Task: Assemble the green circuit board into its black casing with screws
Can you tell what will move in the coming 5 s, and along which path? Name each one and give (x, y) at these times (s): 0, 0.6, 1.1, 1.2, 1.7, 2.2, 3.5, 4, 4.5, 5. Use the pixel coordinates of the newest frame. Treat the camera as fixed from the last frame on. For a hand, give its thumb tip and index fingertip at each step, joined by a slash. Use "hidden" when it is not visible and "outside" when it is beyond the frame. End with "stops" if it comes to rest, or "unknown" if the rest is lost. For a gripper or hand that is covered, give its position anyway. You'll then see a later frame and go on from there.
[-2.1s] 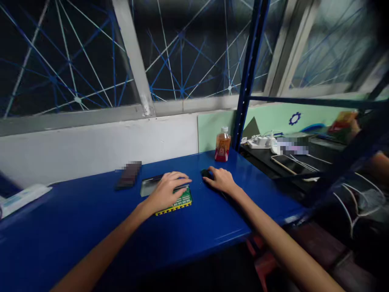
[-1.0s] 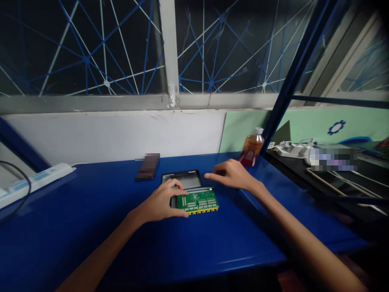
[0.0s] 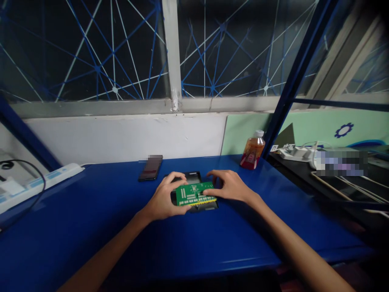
green circuit board with yellow ports: (195, 195) (192, 186) (195, 177) (194, 177) (194, 175) (195, 170) (191, 176) (191, 175) (193, 175) (193, 183)
left hand: (187, 206)/(190, 186) (183, 195)/(186, 178) (180, 185)/(179, 167) (180, 185)/(178, 166) (178, 183)/(177, 165) (179, 182)/(176, 161) (178, 184)/(177, 168) (176, 178)/(178, 173) (176, 176)/(174, 185) (179, 179)/(172, 192)
right hand: (205, 192)/(207, 178) (203, 194)/(204, 175) (206, 186)/(209, 169) (206, 185)/(209, 168) (208, 182)/(209, 164) (208, 181)/(212, 163) (204, 185)/(206, 167) (210, 170)/(206, 180) (213, 168)/(215, 181) (210, 169)/(216, 185)

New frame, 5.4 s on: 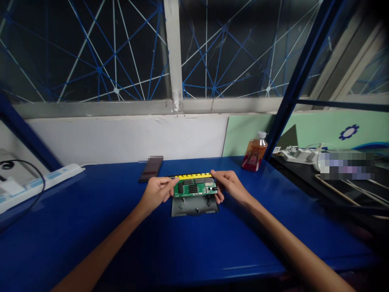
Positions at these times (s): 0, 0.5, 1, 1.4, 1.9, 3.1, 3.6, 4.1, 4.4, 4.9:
green circuit board with yellow ports: (195, 186) (196, 187) (194, 185) (194, 184) (193, 181) (195, 201) (198, 205) stops
left hand: (179, 180)/(173, 195) (180, 180)/(174, 196) (178, 179)/(172, 195) (177, 179)/(176, 189) (178, 177)/(176, 192) (181, 215)/(185, 192) (186, 223)/(190, 197) (187, 221)/(191, 199) (187, 220)/(191, 198) (186, 218)/(191, 196)
right hand: (213, 171)/(217, 190) (212, 174)/(213, 189) (212, 172)/(216, 188) (212, 172)/(215, 185) (213, 173)/(216, 187) (214, 210)/(207, 188) (217, 216)/(211, 193) (217, 217)/(210, 195) (217, 217)/(210, 195) (216, 214)/(210, 192)

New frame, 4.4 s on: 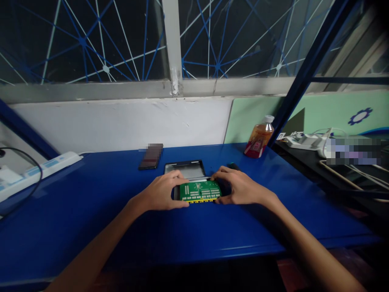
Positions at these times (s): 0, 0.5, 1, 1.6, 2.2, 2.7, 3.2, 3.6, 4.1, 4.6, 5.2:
green and black screwdriver: (232, 167) (232, 167) (232, 167) (232, 167) (232, 167) (237, 168) (246, 163) (251, 157) (247, 156) (234, 159) (208, 155)
left hand: (188, 205)/(192, 184) (187, 203)/(191, 182) (195, 204)/(200, 181) (199, 200)/(205, 187) (199, 200)/(205, 188) (197, 194)/(201, 180) (198, 208)/(200, 179) (198, 207)/(200, 178) (197, 209)/(199, 177) (201, 204)/(202, 180) (197, 194)/(198, 187)
right hand: (218, 202)/(211, 181) (217, 199)/(211, 179) (224, 170)/(224, 168) (232, 169)/(237, 163) (231, 171)/(236, 168) (231, 170)/(235, 165) (234, 156)/(237, 152) (249, 145)/(249, 141) (242, 148)/(245, 143) (234, 147)/(233, 149) (212, 144)/(213, 147)

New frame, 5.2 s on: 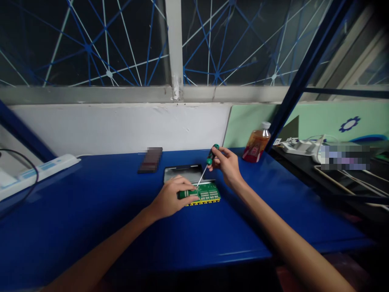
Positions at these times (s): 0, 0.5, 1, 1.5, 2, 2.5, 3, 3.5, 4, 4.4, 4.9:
left hand: (198, 198)/(198, 191) (197, 194)/(197, 193) (196, 193)/(196, 199) (196, 192)/(195, 198) (195, 191)/(196, 197) stops
right hand: (212, 149)/(213, 151) (209, 150)/(210, 152) (210, 150)/(209, 151) (211, 150)/(212, 146) (213, 149)/(215, 145) (214, 148)/(216, 146) (214, 149)/(216, 146) (209, 153)/(214, 145) (214, 151)/(218, 141) (211, 155)/(215, 143) (211, 155)/(214, 143)

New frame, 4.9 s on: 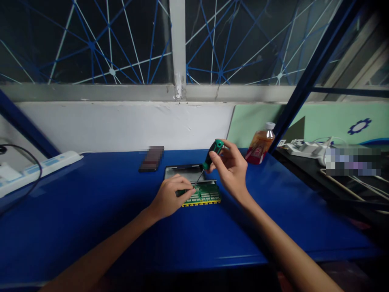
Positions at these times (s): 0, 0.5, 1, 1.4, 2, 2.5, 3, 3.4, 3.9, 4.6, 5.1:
green and black screwdriver: (208, 161) (209, 162) (205, 167) (205, 167) (205, 166) (205, 166) (204, 167) (206, 167) (200, 165) (198, 165) (208, 171)
left hand: (195, 190)/(195, 194) (198, 194)/(199, 191) (196, 192)/(201, 195) (194, 191)/(198, 194) (195, 196)/(203, 198) (195, 198)/(203, 198) (197, 195)/(201, 196) (206, 194)/(205, 190) (203, 188)/(204, 192) (203, 190)/(203, 190) (204, 192)/(203, 192)
right hand: (213, 154)/(216, 143) (210, 156)/(214, 143) (204, 165)/(206, 151) (204, 167)/(205, 153) (204, 167)/(205, 153) (204, 166)/(205, 152) (201, 169)/(203, 152) (199, 169)/(200, 152) (201, 173)/(200, 149) (197, 173)/(198, 150) (195, 173)/(197, 151)

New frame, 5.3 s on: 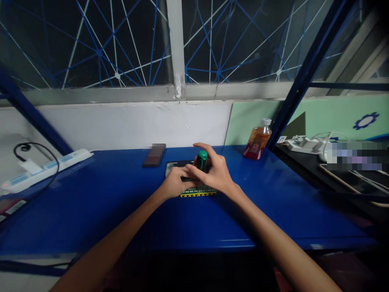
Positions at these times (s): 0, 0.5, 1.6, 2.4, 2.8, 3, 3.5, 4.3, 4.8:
green and black screwdriver: (201, 163) (201, 163) (202, 162) (201, 160) (199, 159) (199, 159) (200, 158) (230, 149) (230, 149)
left hand: (200, 183)/(200, 184) (200, 183)/(201, 183) (200, 182)/(204, 182) (201, 183)/(205, 178) (200, 183)/(204, 179) (200, 183)/(203, 179) (201, 182)/(206, 179) (203, 195)/(209, 184) (204, 195)/(209, 185)
right hand: (190, 167)/(193, 146) (190, 165)/(194, 147) (191, 165)/(195, 147) (192, 162)/(194, 147) (193, 161)/(196, 147) (193, 160)/(196, 147) (193, 160)/(194, 149) (226, 142)/(227, 137) (224, 143)/(226, 139)

